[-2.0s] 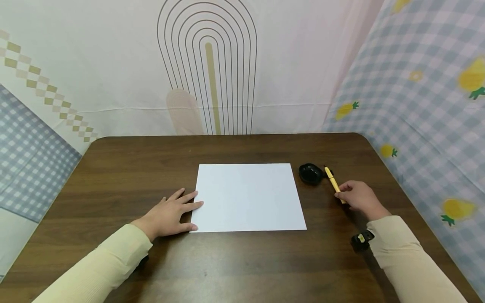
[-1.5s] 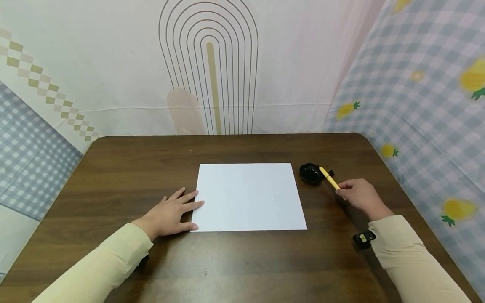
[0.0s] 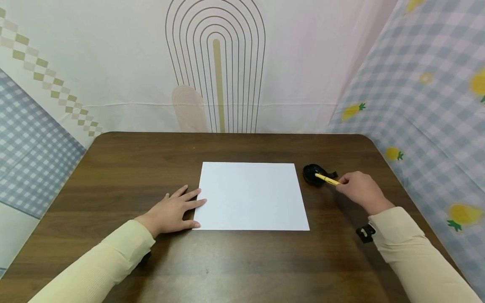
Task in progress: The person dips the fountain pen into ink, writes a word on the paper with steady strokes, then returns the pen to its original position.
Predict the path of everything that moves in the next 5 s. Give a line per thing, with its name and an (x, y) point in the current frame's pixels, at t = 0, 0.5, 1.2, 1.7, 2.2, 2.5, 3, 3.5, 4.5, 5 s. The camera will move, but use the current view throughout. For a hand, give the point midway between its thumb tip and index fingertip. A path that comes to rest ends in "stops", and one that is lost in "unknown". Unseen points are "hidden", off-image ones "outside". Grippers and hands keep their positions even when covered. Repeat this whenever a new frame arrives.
yellow fountain pen: (331, 181) (332, 180) (333, 177) (333, 174) (331, 170) (330, 168) (326, 166) (326, 166) (329, 166) (330, 165)
right hand: (339, 189) (338, 185) (338, 178) (338, 174) (335, 169) (332, 168) (329, 164) stops

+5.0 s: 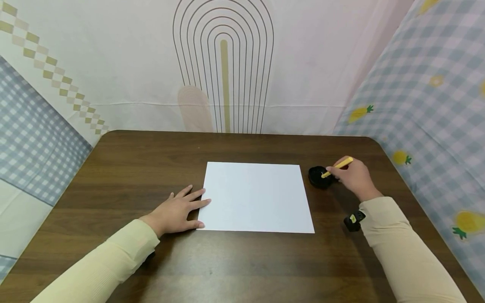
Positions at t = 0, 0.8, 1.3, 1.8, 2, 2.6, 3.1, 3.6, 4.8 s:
yellow fountain pen: (336, 167) (335, 160) (323, 160) (310, 162) (305, 163) (295, 165) (285, 166) (277, 166) (255, 171)
right hand: (333, 169) (330, 158) (318, 159) (305, 160) (301, 162) (290, 164) (281, 166) (273, 166) (251, 171)

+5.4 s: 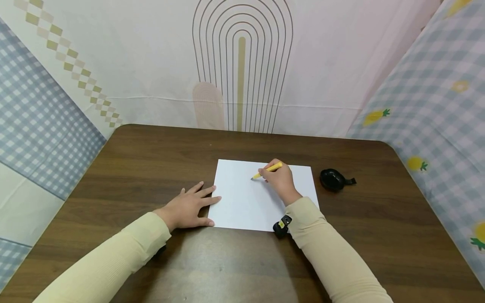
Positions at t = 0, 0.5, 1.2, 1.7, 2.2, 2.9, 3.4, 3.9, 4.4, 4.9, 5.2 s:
yellow fountain pen: (268, 171) (273, 171) (278, 172) (284, 172) (289, 172) (295, 173) (300, 173) (304, 173) (305, 173) (300, 171) (295, 169)
right hand: (264, 171) (269, 171) (275, 171) (280, 172) (285, 172) (292, 173) (297, 173) (300, 173) (302, 173) (297, 168) (293, 166)

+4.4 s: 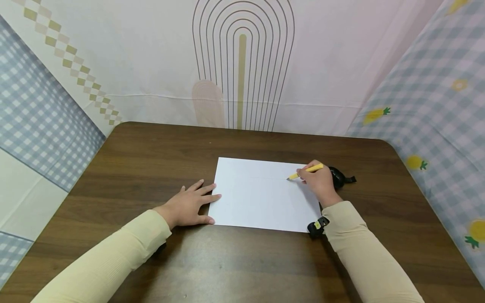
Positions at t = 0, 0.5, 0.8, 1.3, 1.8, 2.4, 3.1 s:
yellow fountain pen: (305, 172) (300, 169) (295, 167) (289, 165) stops
right hand: (302, 172) (297, 167) (293, 165) (286, 162) (285, 161) stops

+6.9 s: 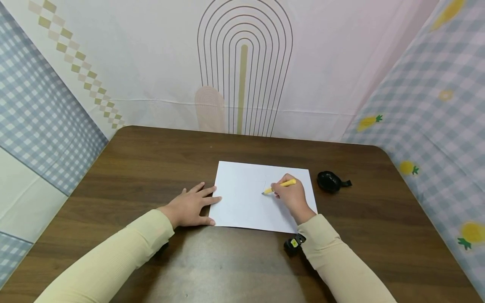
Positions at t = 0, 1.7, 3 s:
yellow fountain pen: (279, 187) (285, 185) (282, 177)
right hand: (276, 186) (282, 184) (279, 176)

